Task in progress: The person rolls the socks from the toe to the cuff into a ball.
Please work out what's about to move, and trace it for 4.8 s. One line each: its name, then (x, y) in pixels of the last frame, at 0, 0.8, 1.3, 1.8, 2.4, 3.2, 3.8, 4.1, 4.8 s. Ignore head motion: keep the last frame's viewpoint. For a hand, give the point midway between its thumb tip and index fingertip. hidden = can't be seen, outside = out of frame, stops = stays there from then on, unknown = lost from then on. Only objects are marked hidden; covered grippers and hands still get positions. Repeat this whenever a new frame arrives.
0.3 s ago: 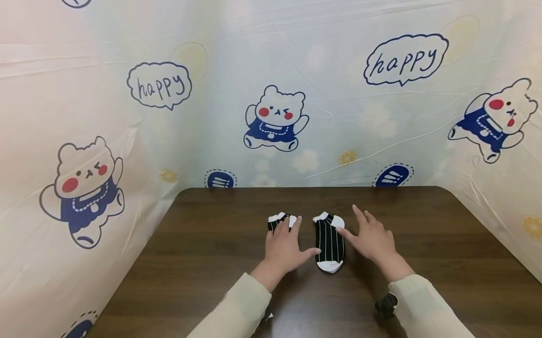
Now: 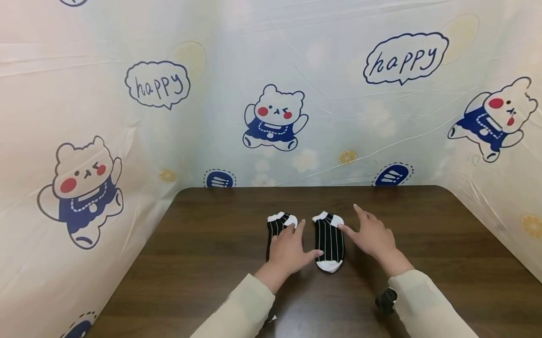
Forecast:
black striped ankle sock: (329, 242) (329, 242) (329, 242) (329, 242) (329, 240) (331, 241) (333, 239) (334, 237) (329, 231)
left hand: (304, 235) (313, 248) (314, 250) (312, 262) (313, 265) (314, 268) (314, 266) (314, 266) (308, 260)
right hand: (340, 215) (337, 215) (334, 216) (333, 216) (332, 220) (332, 224) (335, 221) (337, 219) (332, 210)

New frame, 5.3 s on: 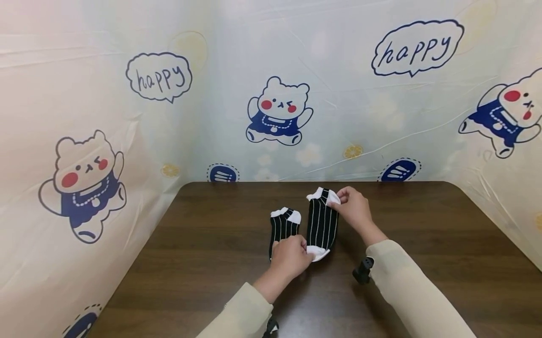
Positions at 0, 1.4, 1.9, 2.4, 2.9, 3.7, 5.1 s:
black striped ankle sock: (322, 223) (287, 225) (281, 228) (282, 232) (283, 234) stops
left hand: (302, 255) (265, 255) (261, 260) (264, 264) (266, 265) (266, 267) (272, 265)
right hand: (326, 201) (291, 203) (287, 207) (286, 211) (288, 213) (286, 215) (293, 202)

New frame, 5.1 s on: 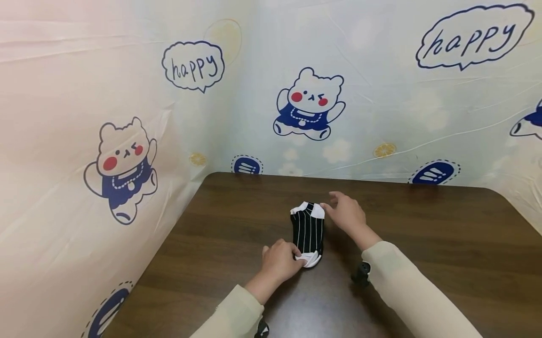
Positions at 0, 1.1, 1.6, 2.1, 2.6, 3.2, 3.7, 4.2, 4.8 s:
right hand: (319, 199) (306, 261) (309, 267) (310, 266) (312, 264) (311, 261) (309, 265) (310, 261) (312, 258)

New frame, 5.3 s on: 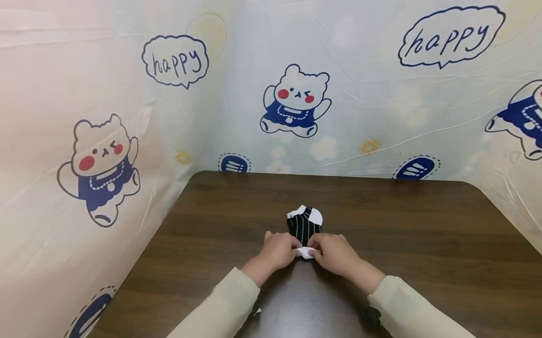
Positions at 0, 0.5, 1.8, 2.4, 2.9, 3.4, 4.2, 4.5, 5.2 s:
black striped ankle sock: (305, 231) (305, 231) (304, 231) (304, 233) (306, 236) (307, 236) (307, 238) (308, 239) (309, 242)
black striped ankle sock: (305, 236) (305, 237) (304, 239) (306, 241) (307, 242) (307, 243) stops

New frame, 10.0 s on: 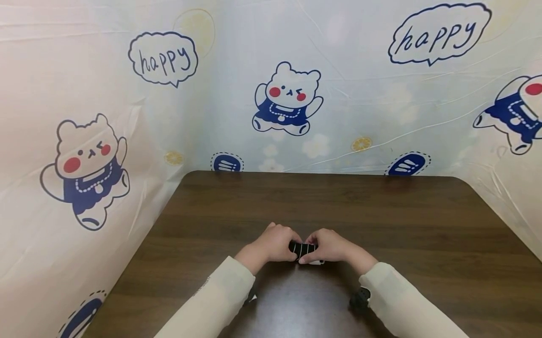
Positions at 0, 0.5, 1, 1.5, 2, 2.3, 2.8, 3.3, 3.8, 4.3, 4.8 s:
black striped ankle sock: (304, 250) (303, 248) (311, 216) (306, 214) (303, 218) (305, 227) (304, 227) (304, 214) (300, 214) (299, 219) (305, 224)
black striped ankle sock: (304, 250) (303, 248) (311, 216) (306, 214) (303, 218) (305, 227) (304, 227) (304, 214) (300, 214) (299, 219) (305, 224)
left hand: (290, 252) (293, 245) (287, 215) (299, 213) (295, 213) (297, 220) (295, 219) (289, 212) (295, 210) (295, 216) (300, 220)
right hand: (295, 256) (296, 254) (304, 222) (303, 218) (300, 223) (309, 210) (305, 220) (305, 214) (298, 224) (299, 225) (303, 223)

